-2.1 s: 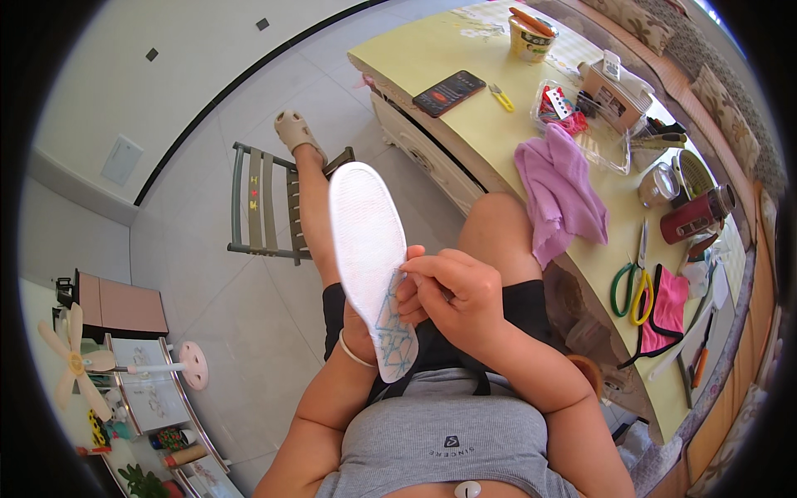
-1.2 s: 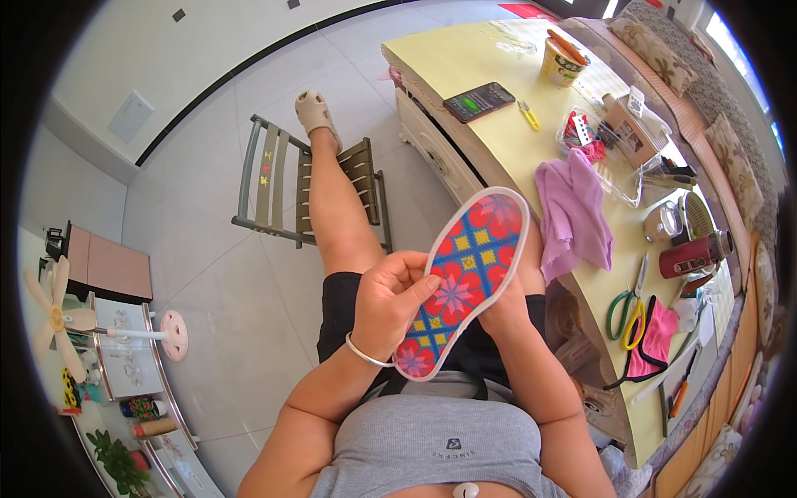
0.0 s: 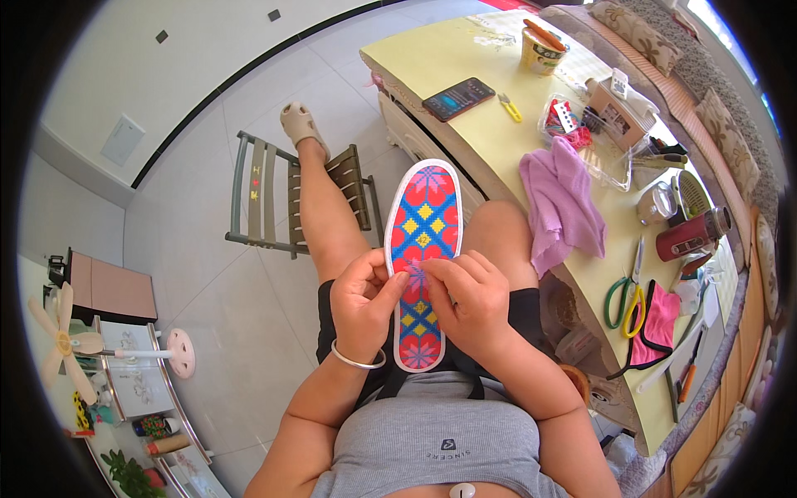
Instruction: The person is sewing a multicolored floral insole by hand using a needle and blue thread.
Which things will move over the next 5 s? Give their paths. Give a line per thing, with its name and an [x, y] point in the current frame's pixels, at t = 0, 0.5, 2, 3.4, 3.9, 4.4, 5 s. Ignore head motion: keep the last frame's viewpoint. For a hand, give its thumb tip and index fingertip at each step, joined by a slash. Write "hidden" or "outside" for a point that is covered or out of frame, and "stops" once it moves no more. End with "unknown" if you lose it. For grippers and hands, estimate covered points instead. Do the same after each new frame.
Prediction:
multicolored floral insole: [422, 259] [422, 258] [341, 246] [438, 274] [429, 258] [398, 245] [426, 266]
needle with blue thread: [417, 265] [415, 264] [599, 238] hidden [453, 252] [611, 220] [422, 266]
left hand: [403, 273]/[402, 257] [406, 278]/[401, 261] [337, 242]/[375, 224] [406, 275]/[412, 255] [410, 274]/[403, 253] [387, 257]/[379, 239] [408, 275]/[402, 256]
right hand: [434, 276]/[432, 267] [431, 277]/[429, 267] [625, 227]/[621, 217] [432, 279]/[427, 260] [467, 255]/[469, 247] [656, 229]/[655, 220] [438, 277]/[436, 267]

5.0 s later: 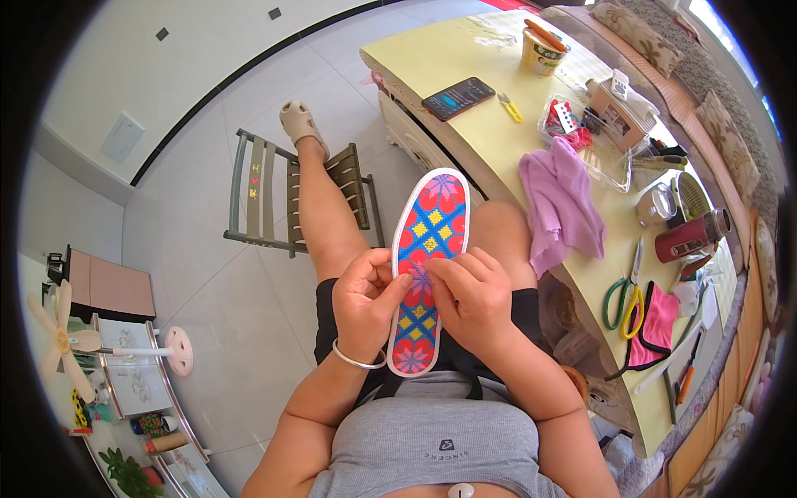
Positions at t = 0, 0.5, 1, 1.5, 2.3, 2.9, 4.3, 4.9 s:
multicolored floral insole: [425, 265] [428, 266] [437, 260] [458, 280] [468, 299] [384, 264] [379, 268] [453, 280]
needle with blue thread: [421, 265] [425, 267] hidden hidden hidden [482, 253] [408, 270] [418, 271]
left hand: [407, 274]/[400, 255] [410, 278]/[404, 259] [411, 282]/[403, 265] [422, 286]/[422, 257] [427, 292]/[427, 261] [376, 253]/[426, 249] [369, 255]/[428, 257] [420, 281]/[422, 260]
right hand: [437, 277]/[435, 267] [437, 280]/[435, 267] [434, 278]/[436, 277] [462, 263]/[445, 253] [472, 252]/[461, 255] [501, 248]/[496, 239] [427, 278]/[421, 271] [453, 271]/[450, 251]

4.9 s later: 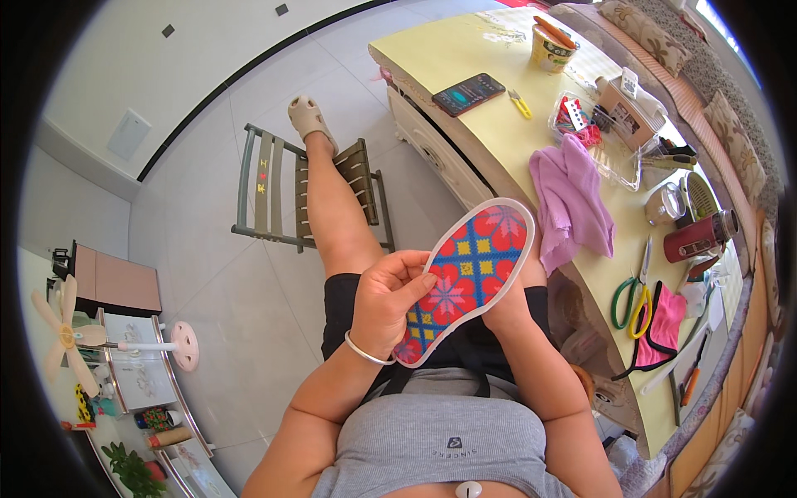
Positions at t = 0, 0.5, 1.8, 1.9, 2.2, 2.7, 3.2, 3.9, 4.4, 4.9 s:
multicolored floral insole: [463, 276] [452, 261] [440, 259] [441, 259] [441, 255] [435, 251] [470, 277] [341, 238] [377, 259] [374, 262]
needle with blue thread: [429, 267] [438, 268] [433, 262] [434, 262] [432, 266] hidden hidden [580, 233] [417, 257] [411, 261]
left hand: [430, 276]/[433, 256] [433, 278]/[432, 259] [423, 275]/[418, 253] [424, 276]/[418, 254] [425, 278]/[417, 258] [420, 270]/[412, 250] [428, 279]/[426, 247] [342, 237]/[374, 212] [372, 246]/[427, 240] [371, 248]/[428, 245]
right hand: [464, 268]/[461, 247] [449, 272]/[450, 266] [448, 275]/[446, 261] [448, 276]/[446, 261] [445, 277]/[443, 268] [441, 271]/[445, 268] [472, 256]/[459, 244] [614, 216]/[610, 210] [436, 268]/[431, 259] [436, 266]/[424, 261]

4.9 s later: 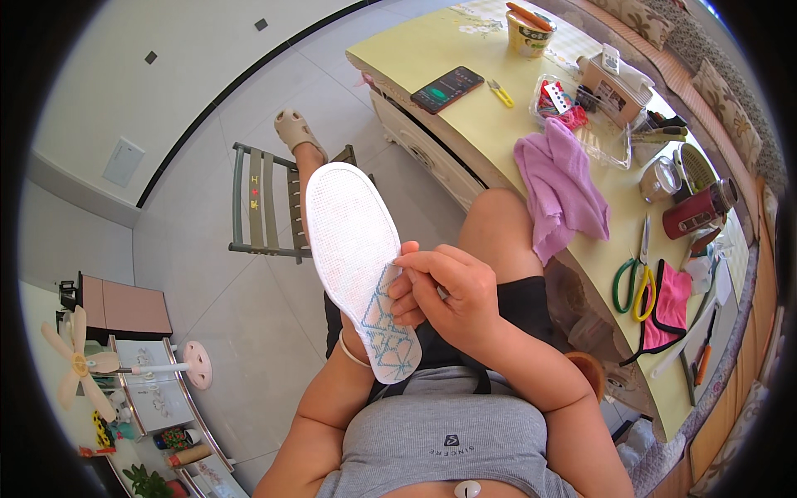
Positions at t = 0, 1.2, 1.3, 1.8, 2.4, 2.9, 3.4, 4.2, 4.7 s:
multicolored floral insole: [360, 268] [427, 258] [428, 258] [396, 249] [431, 264] [431, 265] [429, 262] [455, 272] [453, 274]
needle with blue thread: [392, 264] [447, 249] [452, 248] [608, 206] [423, 264] [423, 264] [424, 268] hidden hidden
left hand: [356, 254]/[411, 246] [406, 269]/[403, 249] [408, 270]/[404, 252] [387, 255]/[384, 240] [412, 276]/[411, 262] [412, 279]/[411, 261] [415, 283]/[407, 261] [421, 282]/[415, 254] [424, 283]/[421, 254]
right hand: [419, 267]/[405, 263] [474, 237]/[476, 222] [461, 250]/[460, 240] [659, 204]/[650, 193] [438, 272]/[436, 264] [438, 272]/[436, 265] [436, 280]/[433, 272] [464, 251]/[452, 242] [460, 247]/[440, 243]

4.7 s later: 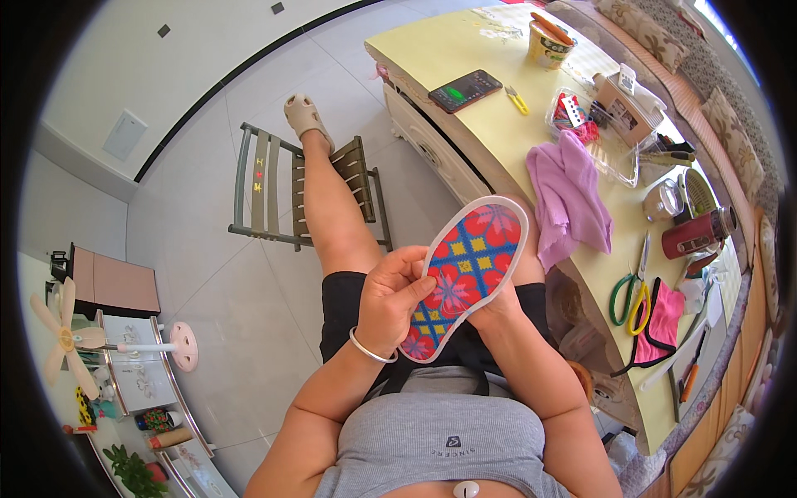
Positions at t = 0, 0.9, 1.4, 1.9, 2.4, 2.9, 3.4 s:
multicolored floral insole: [463, 274] [433, 257] [464, 283] [463, 282] [399, 270] [398, 271] [465, 291]
needle with blue thread: hidden [621, 256] [583, 260] [523, 266] [436, 273] [436, 273] hidden
left hand: [434, 281]/[434, 252] [408, 257]/[402, 239] [439, 277]/[436, 263] [436, 274]/[437, 257] [402, 258]/[444, 259] [403, 264]/[441, 261] [438, 283]/[439, 269]
right hand: [472, 247]/[451, 242] [650, 240]/[648, 236] [503, 247]/[500, 240] [472, 270]/[469, 257] [450, 276]/[452, 272] [449, 277]/[452, 272] [477, 273]/[469, 255]

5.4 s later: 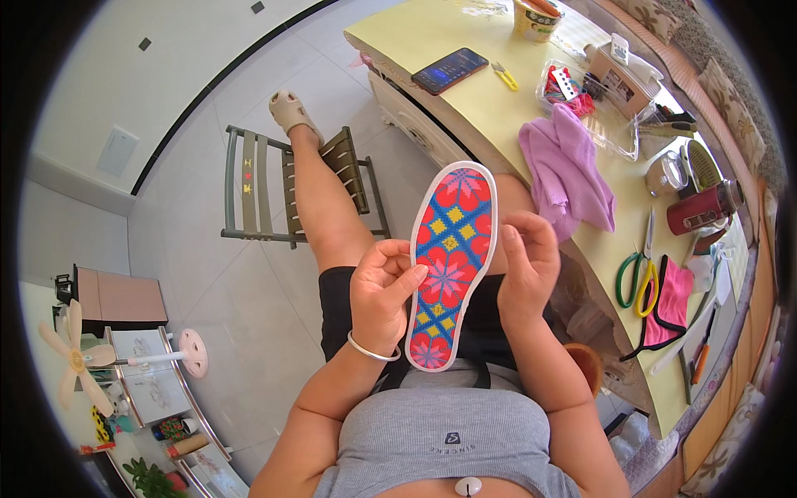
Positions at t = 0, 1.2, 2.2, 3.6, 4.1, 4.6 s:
multicolored floral insole: [450, 261] [420, 245] [443, 258] [447, 253] [451, 247] [471, 280]
needle with blue thread: hidden [621, 228] [458, 266] [439, 272] hidden hidden
left hand: [422, 267]/[416, 247] [405, 253]/[403, 245] [424, 268]/[422, 252] [429, 277]/[424, 260] [424, 272]/[418, 251] [433, 283]/[433, 251]
right hand: [498, 233]/[502, 223] [647, 215]/[647, 203] [469, 272]/[471, 266] [449, 282]/[456, 280] [447, 271]/[456, 270] [471, 250]/[448, 245]

